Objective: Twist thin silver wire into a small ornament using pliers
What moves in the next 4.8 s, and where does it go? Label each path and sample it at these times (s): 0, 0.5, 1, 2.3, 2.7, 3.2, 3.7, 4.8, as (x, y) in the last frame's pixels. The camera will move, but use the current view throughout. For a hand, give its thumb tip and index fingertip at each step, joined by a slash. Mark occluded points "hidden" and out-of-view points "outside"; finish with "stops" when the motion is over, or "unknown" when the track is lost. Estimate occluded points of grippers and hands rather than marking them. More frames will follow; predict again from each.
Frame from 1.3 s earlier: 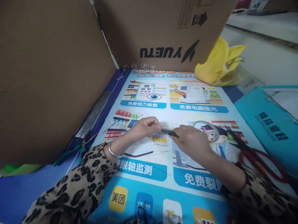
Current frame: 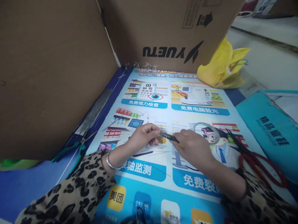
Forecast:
left hand: (161, 131)/(161, 132) (160, 131)/(159, 135) (162, 133)/(159, 137) (163, 136)/(163, 140) (162, 134)/(161, 140) (160, 132)/(159, 136) stops
right hand: (174, 140)/(176, 139) (175, 140)/(179, 142) (176, 139)/(180, 141) (172, 144)/(181, 150) (172, 143)/(179, 148) (180, 138)/(179, 140) (182, 136)/(180, 136) (181, 137)/(179, 139)

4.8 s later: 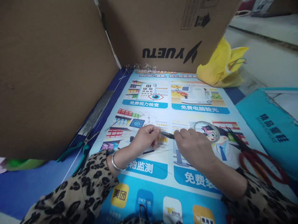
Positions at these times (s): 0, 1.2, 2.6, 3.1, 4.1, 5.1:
right hand: (182, 136)/(180, 138) (173, 142)/(178, 145) (176, 141)/(178, 141) (175, 141)/(178, 141) (175, 144)/(179, 145) (174, 143)/(182, 147)

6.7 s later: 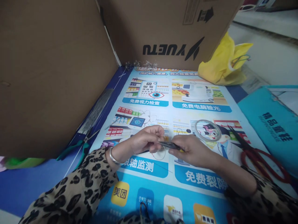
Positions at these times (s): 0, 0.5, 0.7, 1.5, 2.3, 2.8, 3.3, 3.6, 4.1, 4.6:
yellow-handled needle-nose pliers: (174, 146) (177, 139) (178, 138) (183, 128) (181, 131) (178, 133) (177, 134) (176, 134) (173, 135) (182, 131)
thin silver wire piece: (160, 143) (164, 132) (164, 131) (170, 135) (169, 138) (164, 135) (168, 138) (166, 135) (164, 135) (168, 134)
left hand: (162, 142)/(161, 137) (163, 132)/(163, 130) (163, 131)/(162, 129) (169, 138)/(167, 137) (170, 139)/(165, 139) (162, 129)/(159, 136) (169, 138)/(165, 141) (163, 132)/(162, 136) (163, 131)/(161, 136) (166, 132)/(163, 134)
right hand: (170, 150)/(177, 153) (171, 143)/(179, 148) (172, 143)/(176, 148) (172, 130)/(174, 132) (170, 134)/(172, 135) (169, 137)/(169, 137) (169, 138)/(168, 137) (168, 138)/(169, 138) (167, 137)/(169, 142) (172, 132)/(175, 136)

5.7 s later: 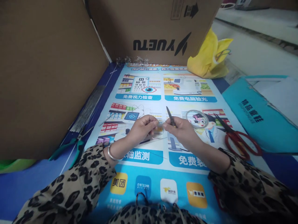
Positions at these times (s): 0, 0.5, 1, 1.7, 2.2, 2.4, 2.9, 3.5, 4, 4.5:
yellow-handled needle-nose pliers: (172, 121) (172, 121) (180, 112) (189, 122) (184, 121) (184, 119) (186, 123) (184, 124) (180, 123) (180, 124)
left hand: (159, 121)/(157, 124) (158, 123)/(156, 126) (155, 119)/(153, 122) (154, 122)/(154, 117) (154, 122)/(155, 118) (154, 122)/(155, 118) (153, 126)/(159, 122) (155, 124)/(158, 122) (158, 123)/(160, 124) (161, 123)/(160, 127)
right hand: (163, 124)/(166, 127) (163, 123)/(165, 126) (173, 119)/(176, 118) (192, 124)/(193, 123) (193, 120)/(190, 123) (195, 119)/(192, 123) (192, 122)/(192, 123) (195, 123)/(192, 126) (183, 123)/(184, 123) (181, 126)/(181, 125)

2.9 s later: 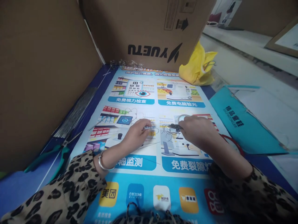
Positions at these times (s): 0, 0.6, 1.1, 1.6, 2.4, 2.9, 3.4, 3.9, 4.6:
yellow-handled needle-nose pliers: (178, 127) (176, 128) (173, 127) (172, 129) (164, 128) (161, 133) (157, 138) stops
thin silver wire piece: (153, 129) (154, 128) (156, 129) (155, 128) (155, 130) (151, 123) stops
left hand: (147, 130)/(152, 127) (148, 129)/(152, 127) (152, 128)/(153, 128) (154, 128)/(154, 132) (153, 128)/(154, 131) (144, 121)/(148, 121) (145, 122)/(146, 123) (144, 121)/(145, 123) (146, 124)/(148, 123)
right hand: (184, 127)/(183, 127) (186, 127)/(183, 131) (176, 128)/(176, 128) (174, 131)/(174, 130) (157, 130)/(160, 134) (159, 133)/(154, 138) (155, 138)/(152, 149) stops

